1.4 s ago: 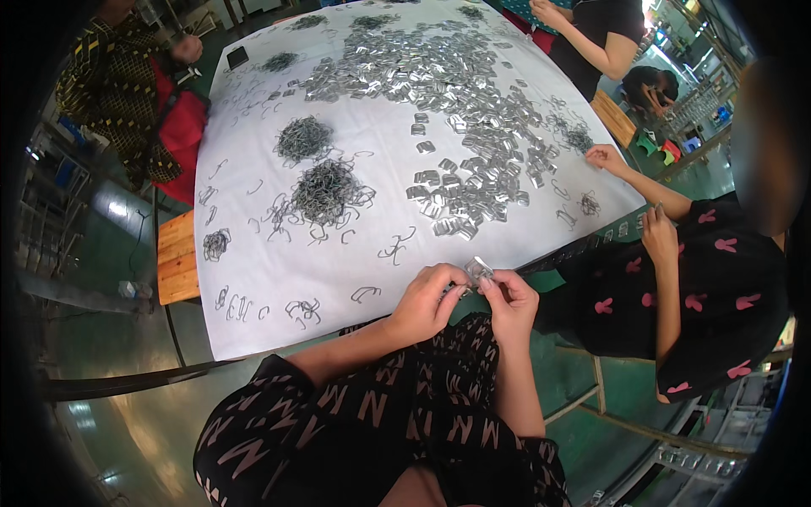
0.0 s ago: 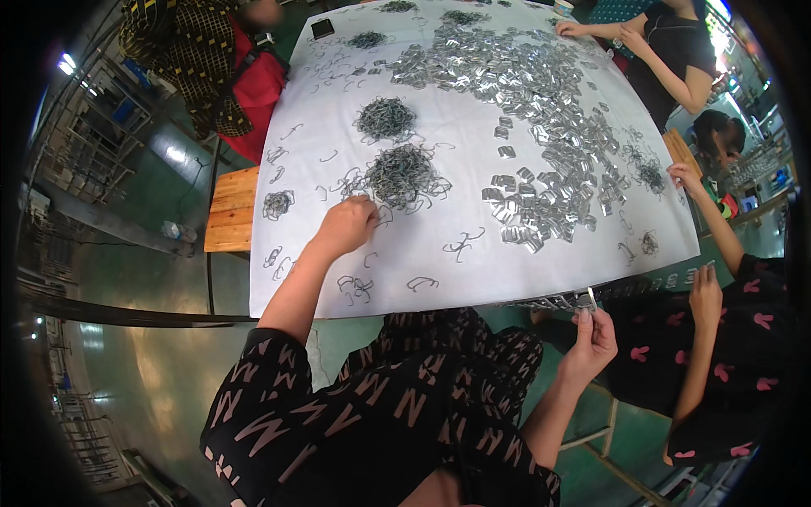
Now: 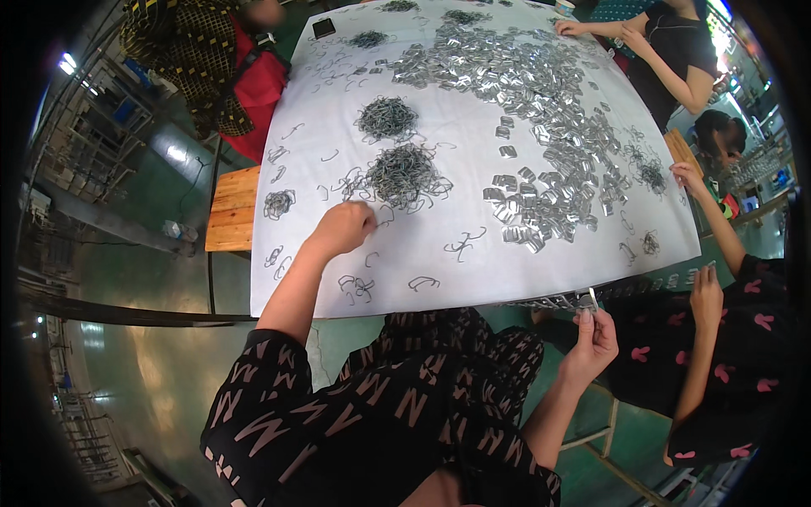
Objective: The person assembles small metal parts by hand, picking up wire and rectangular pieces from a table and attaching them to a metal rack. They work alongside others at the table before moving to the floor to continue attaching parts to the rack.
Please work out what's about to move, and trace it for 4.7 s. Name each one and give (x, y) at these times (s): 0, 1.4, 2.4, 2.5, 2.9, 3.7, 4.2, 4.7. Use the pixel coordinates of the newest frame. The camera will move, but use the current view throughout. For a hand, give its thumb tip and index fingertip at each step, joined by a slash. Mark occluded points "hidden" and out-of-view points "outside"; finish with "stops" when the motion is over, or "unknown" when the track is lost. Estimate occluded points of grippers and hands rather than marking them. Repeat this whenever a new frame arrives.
long chain of metal buckles and hooks: (564, 302) (563, 305) (546, 306) (548, 305) (552, 308) (548, 309) (543, 308) (547, 317)
tangled clump of wire hooks: (402, 175) (402, 175) (449, 170) (449, 170) (429, 166) (414, 162) stops
left hand: (368, 229)/(369, 228) (384, 246)/(381, 246) (441, 189)/(441, 162) (442, 192)/(443, 168) (420, 161)/(415, 136) (452, 205)/(466, 200) (469, 239)/(465, 238) (504, 251)/(503, 249)
right hand: (585, 313)/(588, 307) (587, 316)/(589, 310) (577, 316)/(580, 311) (577, 316)/(579, 312) (580, 319)/(582, 315) (579, 319)/(583, 315) (564, 318)/(568, 315) (558, 311)/(562, 307)

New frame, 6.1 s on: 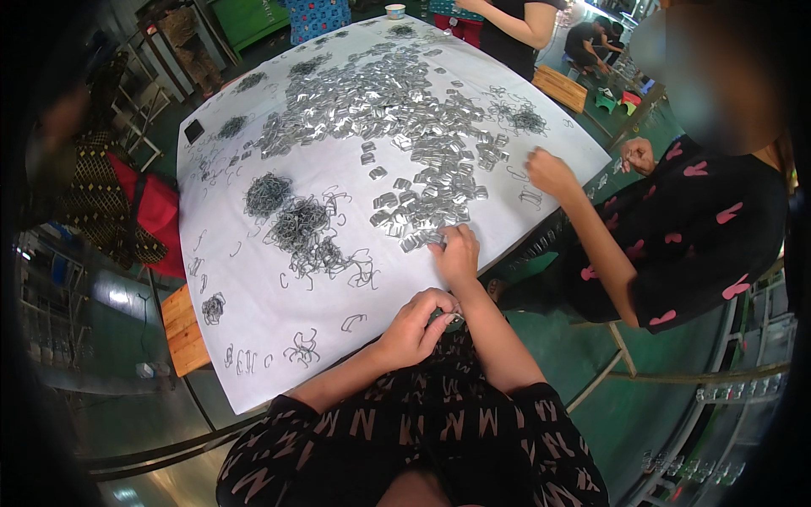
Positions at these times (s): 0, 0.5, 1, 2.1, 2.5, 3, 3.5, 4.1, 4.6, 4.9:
long chain of metal buckles and hooks: (449, 321) (417, 289) (416, 293) (442, 281) (517, 291) (610, 348) (658, 311) (709, 381) (703, 459) (715, 464)
rectangular metal buckle: (440, 238) (455, 271) (458, 277) (469, 271) (493, 262) (550, 252) (689, 254) hidden hidden hidden
left hand: (447, 315)/(446, 311) (437, 297)/(436, 290) (412, 280)/(414, 271) (444, 277)/(442, 271) (479, 272)/(476, 264) (468, 253)/(463, 247) (451, 255)/(447, 249) stops
right hand: (435, 243)/(445, 229) (454, 284)/(450, 256) (465, 289)/(470, 259) (476, 284)/(489, 250) (483, 286)/(500, 255) (550, 258)/(559, 256) (687, 265)/(697, 265) unknown

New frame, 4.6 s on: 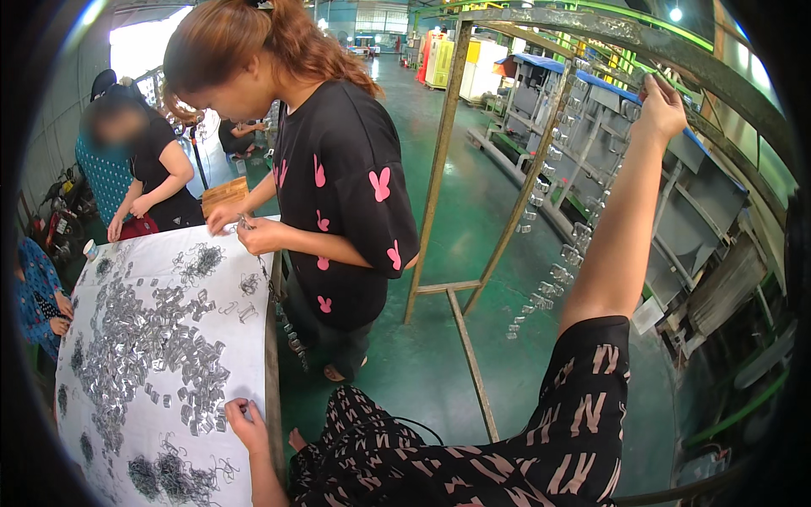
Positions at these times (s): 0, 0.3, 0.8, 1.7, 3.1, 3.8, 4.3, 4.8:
long chain of metal buckles and hooks: (577, 241) (595, 222) (585, 232) (585, 232) (573, 248) stops
short chain of metal buckles and hooks: hidden hidden hidden (520, 324) (499, 338) (386, 347) (306, 410) (285, 429)
left hand: (250, 404)/(245, 405) (249, 405)/(246, 406) (248, 405)/(245, 407) (246, 406)/(243, 408) (249, 407)/(247, 409) (264, 409)/(260, 408) (294, 421)/(285, 413) (284, 430)/(279, 429)
right hand: (645, 72)/(651, 75) (652, 72)/(655, 72) (652, 86)/(655, 84) (529, 319)/(539, 321) (505, 328)/(506, 328) (393, 339)/(400, 333) (304, 415)/(296, 398) (261, 390)/(248, 373)

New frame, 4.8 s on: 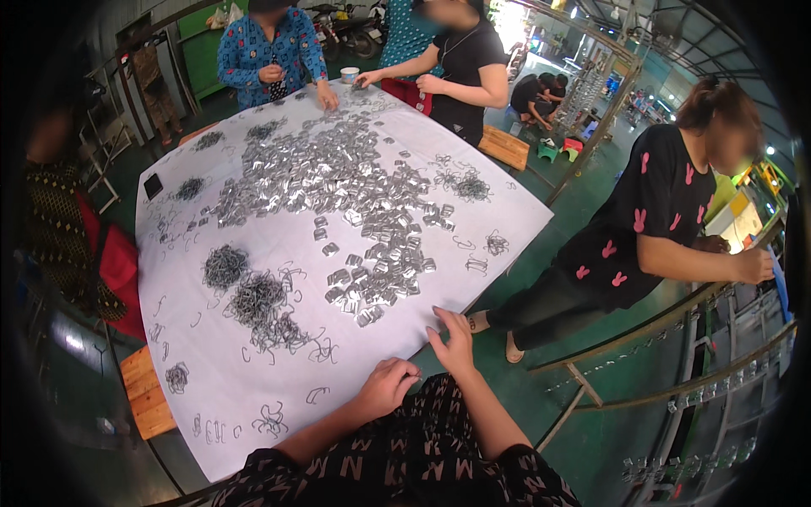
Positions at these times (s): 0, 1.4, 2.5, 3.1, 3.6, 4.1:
right hand: (430, 331)/(436, 310) (422, 372)/(420, 368) (428, 371)/(428, 371) unknown

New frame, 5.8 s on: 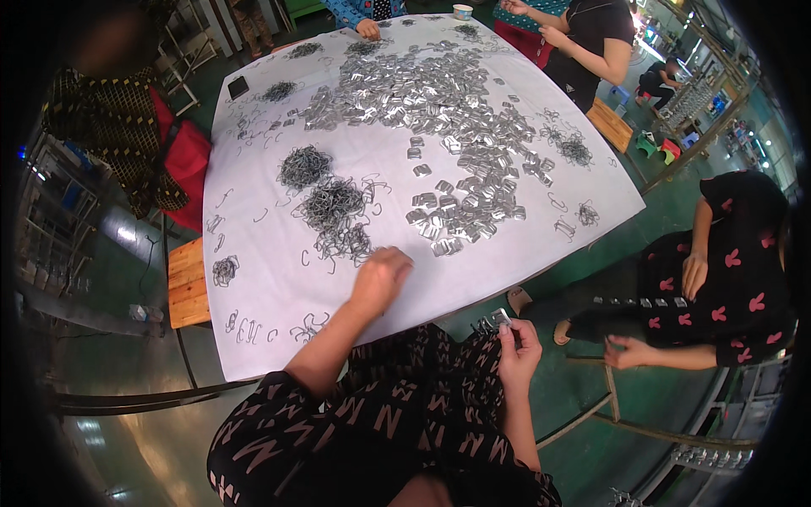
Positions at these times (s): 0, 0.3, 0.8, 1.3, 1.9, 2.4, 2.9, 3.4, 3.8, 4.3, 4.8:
short chain of metal buckles and hooks: (489, 323) (482, 318) (475, 323) (472, 329) (471, 329) (469, 327) (463, 318) (466, 308) (463, 305) (466, 308) (472, 322)
rectangular metal buckle: (501, 317) (492, 314) (481, 315) hidden hidden hidden hidden hidden hidden hidden hidden
rectangular metal buckle: hidden hidden hidden hidden hidden hidden (467, 257) (474, 290) (479, 296) (481, 300) (481, 311)
left hand: (408, 272)/(408, 269) (380, 257)/(378, 260) (451, 306)/(453, 302) (471, 322)/(475, 316) (463, 325)/(466, 320) (460, 325)/(462, 320) (457, 316)/(458, 312) (456, 313)/(457, 309) (374, 269)/(372, 271) (384, 267)/(383, 267) (468, 312)/(469, 308)
right hand: (503, 326)/(505, 324) (495, 324)/(498, 322) (483, 324)/(486, 322) (475, 329)/(477, 324) (489, 300)/(493, 294) (459, 258)/(465, 242) (466, 263)/(464, 262) (476, 295)/(472, 297) (482, 300)/(485, 298) (484, 308)/(484, 301) (479, 320)/(482, 313)

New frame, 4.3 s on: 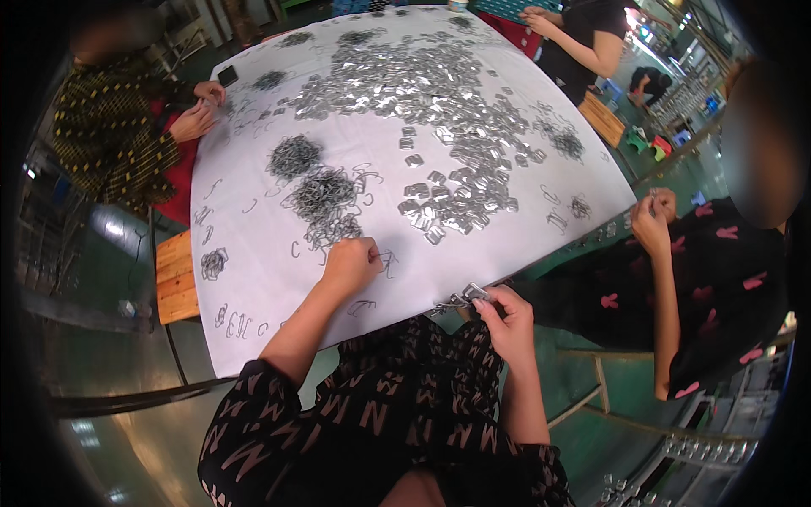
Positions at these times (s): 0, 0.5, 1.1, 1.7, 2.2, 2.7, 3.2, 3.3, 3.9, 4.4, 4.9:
short chain of metal buckles and hooks: (460, 300) (467, 315) (456, 328) (457, 314) (466, 315) (469, 307) (477, 302) stops
rectangular metal buckle: hidden hidden (479, 222) (478, 274) (476, 292) (477, 293) (491, 296) stops
left hand: (375, 259)/(374, 258) (462, 304)/(464, 300) (453, 323)/(454, 319) (456, 310)/(456, 304) (458, 313)/(458, 306) (459, 314)/(462, 306) (367, 255)/(366, 253) (372, 257)/(370, 255) (332, 271)/(332, 267) (293, 293)/(294, 291) (288, 255)/(288, 255)
right hand: (478, 301)/(478, 294) (474, 313)/(476, 305) (477, 228)/(486, 220) (476, 281)/(476, 275) (477, 302)/(478, 292) (478, 305)/(482, 299) (493, 307)/(499, 304) stops

